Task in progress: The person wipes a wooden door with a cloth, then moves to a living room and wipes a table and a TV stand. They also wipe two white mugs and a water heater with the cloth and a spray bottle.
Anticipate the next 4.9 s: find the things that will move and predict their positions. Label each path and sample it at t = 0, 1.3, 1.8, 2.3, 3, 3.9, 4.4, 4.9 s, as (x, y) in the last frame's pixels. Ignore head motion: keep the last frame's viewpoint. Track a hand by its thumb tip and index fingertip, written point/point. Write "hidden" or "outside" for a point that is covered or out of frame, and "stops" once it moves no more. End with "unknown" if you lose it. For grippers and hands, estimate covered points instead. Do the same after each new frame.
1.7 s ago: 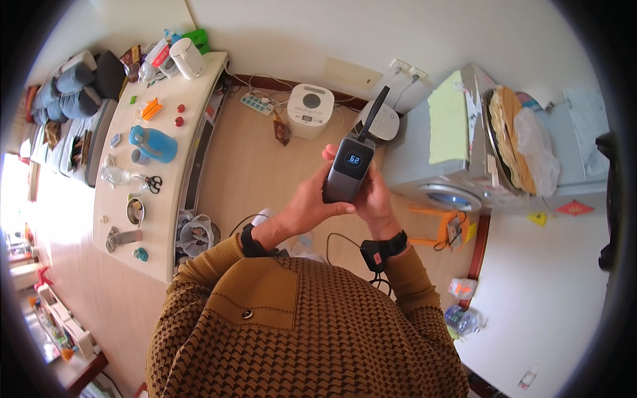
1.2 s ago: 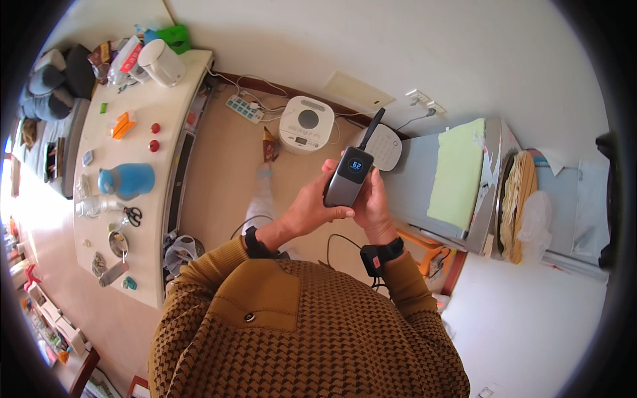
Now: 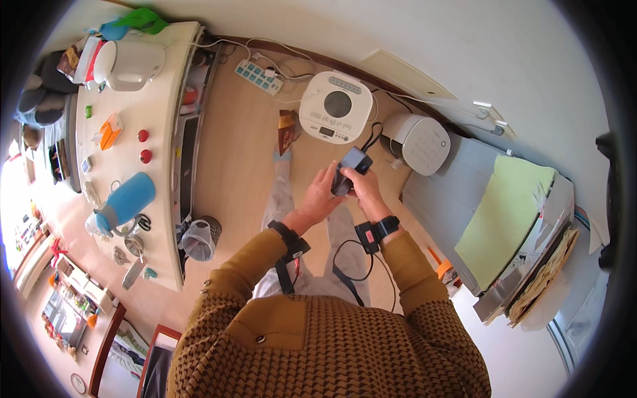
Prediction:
dark gray power bank with strap: (350, 170) (343, 123) stops
left hand: (342, 195)/(334, 160) (267, 216)/(265, 206) (220, 236)/(226, 236) (258, 312)/(260, 309) (284, 335)/(285, 333) (268, 342)/(269, 339) (217, 346)/(219, 343) (175, 337)/(176, 335)
right hand: (343, 169)/(345, 166) (363, 123)/(366, 137) (371, 144)/(375, 155) (364, 188)/(371, 191) (278, 215)/(287, 214) (177, 295)/(182, 294) (146, 286)/(148, 281) (140, 278)/(141, 273)

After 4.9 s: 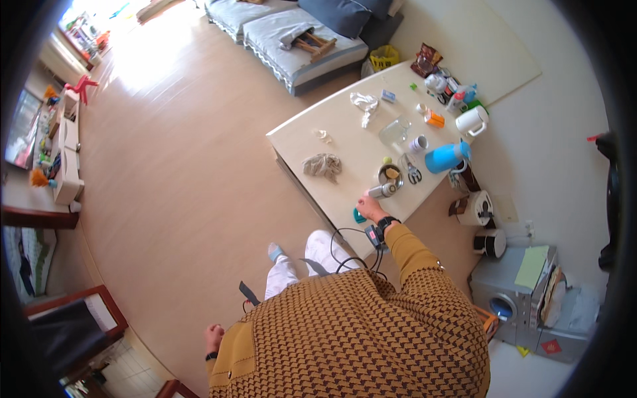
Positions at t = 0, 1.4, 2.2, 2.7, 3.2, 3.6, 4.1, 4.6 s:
beige cleaning cloth: (322, 166) (322, 166) (312, 113) (316, 123) (315, 121) (314, 121) (302, 126) (335, 167)
left hand: (219, 325)/(222, 324) (183, 197)/(184, 203) (179, 202)/(181, 206) (262, 139)/(263, 139) (296, 136)/(292, 130) (293, 131)/(290, 130) (252, 151)/(250, 152) (218, 174)/(215, 176)
right hand: (356, 205)/(358, 202) (334, 173)/(350, 162) (319, 127)/(320, 117) (313, 147)/(327, 130) (314, 144)/(319, 121) (314, 144)/(318, 121) (289, 139)/(293, 128) (326, 185)/(335, 171)

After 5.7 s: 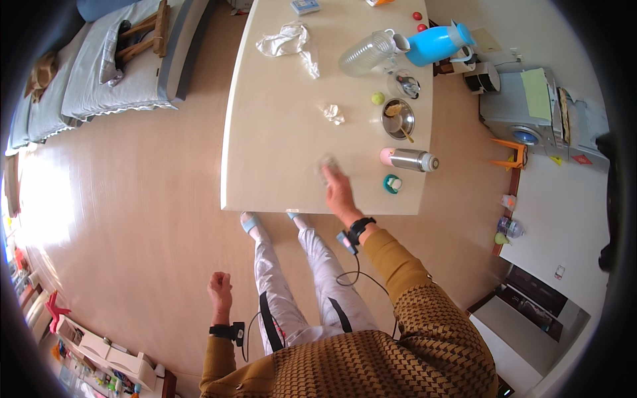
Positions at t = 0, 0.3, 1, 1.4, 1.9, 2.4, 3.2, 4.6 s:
beige cleaning cloth: (329, 167) (367, 138) (368, 142) (366, 145) (357, 161) (340, 199) (255, 210) (466, 321)
left hand: (227, 273)/(227, 277) (234, 278)/(234, 282) (243, 274)/(241, 278) (245, 272)/(244, 276) (247, 268)/(245, 271) (243, 272)/(242, 276) (213, 282)/(215, 285) (430, 257)/(427, 257)
right hand: (331, 185)/(323, 167) (359, 150)/(360, 130) (366, 146)/(376, 130) (366, 153)/(373, 134) (355, 164)/(370, 149) (336, 203)/(352, 189) (258, 205)/(252, 200) (474, 319)/(472, 313)

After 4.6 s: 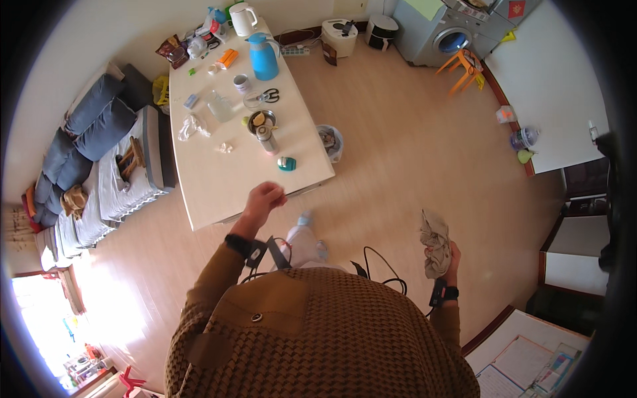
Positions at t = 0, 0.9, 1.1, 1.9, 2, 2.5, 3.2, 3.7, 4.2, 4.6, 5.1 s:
beige cleaning cloth: (435, 245) (483, 227) (487, 223) (491, 183) (483, 168) (418, 133) (218, 204) (137, 248) (109, 282) (91, 294) (89, 333)
left hand: (279, 188)/(279, 190) (329, 123)/(328, 124) (331, 123)/(327, 123) (339, 122)/(335, 126) (334, 152)/(334, 153) (291, 282)/(295, 282) (270, 347)/(273, 343) (274, 375)/(275, 369) (236, 364)/(236, 362) (160, 367)/(161, 365) (132, 376)/(132, 374)
right hand: (449, 238)/(436, 232) (497, 227)/(485, 223) (503, 224)/(491, 218) (502, 175)/(491, 172) (492, 158)/(481, 158) (422, 116)/(408, 119) (204, 196)/(208, 205) (123, 242)/(130, 248) (100, 281)/(103, 283) (87, 294)/(89, 295) (86, 334)/(88, 335)

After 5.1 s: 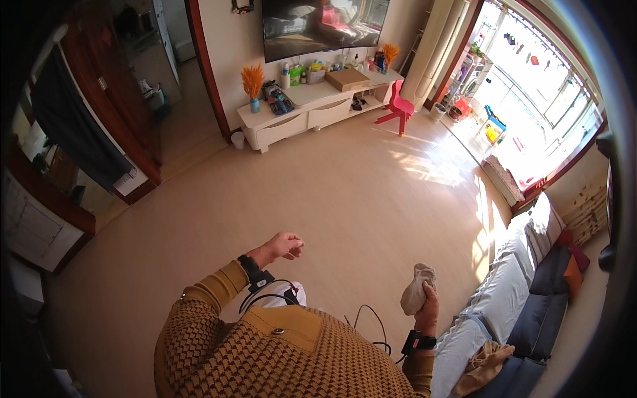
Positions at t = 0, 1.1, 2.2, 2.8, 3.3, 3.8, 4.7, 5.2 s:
beige cleaning cloth: (417, 289) (330, 107) (254, 127) (267, 121) (259, 126) (251, 131) (277, 120) (302, 102)
left hand: (301, 242)/(303, 246) (327, 104)/(331, 104) (264, 132)/(252, 127) (273, 125)/(271, 116) (250, 132)/(246, 129) (258, 133)/(255, 127) (277, 121)/(272, 117) (305, 106)/(304, 99)
right hand: (425, 284)/(424, 277) (358, 95)/(350, 98) (322, 105)/(318, 101) (312, 111)/(302, 103) (312, 111)/(302, 102) (312, 110)/(302, 101) (308, 110)/(301, 102) (335, 95)/(332, 87)

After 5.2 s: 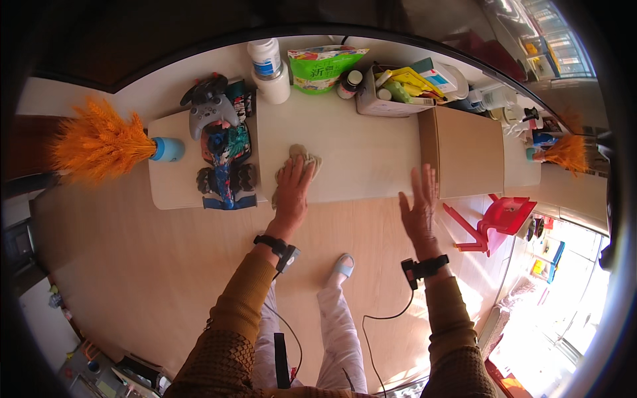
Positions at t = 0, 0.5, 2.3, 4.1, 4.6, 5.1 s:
beige cleaning cloth: (300, 169) (307, 116) (313, 170) (473, 151) (480, 154) (487, 137)
left hand: (301, 185)/(310, 162) (310, 127)/(311, 105) (313, 197)/(322, 170) (471, 177)/(476, 153) (476, 176)/(485, 159) (486, 153)/(487, 138)
right hand: (401, 196)/(414, 171) (440, 180)/(458, 163) (426, 178)/(448, 161) (511, 212)/(514, 204) stops

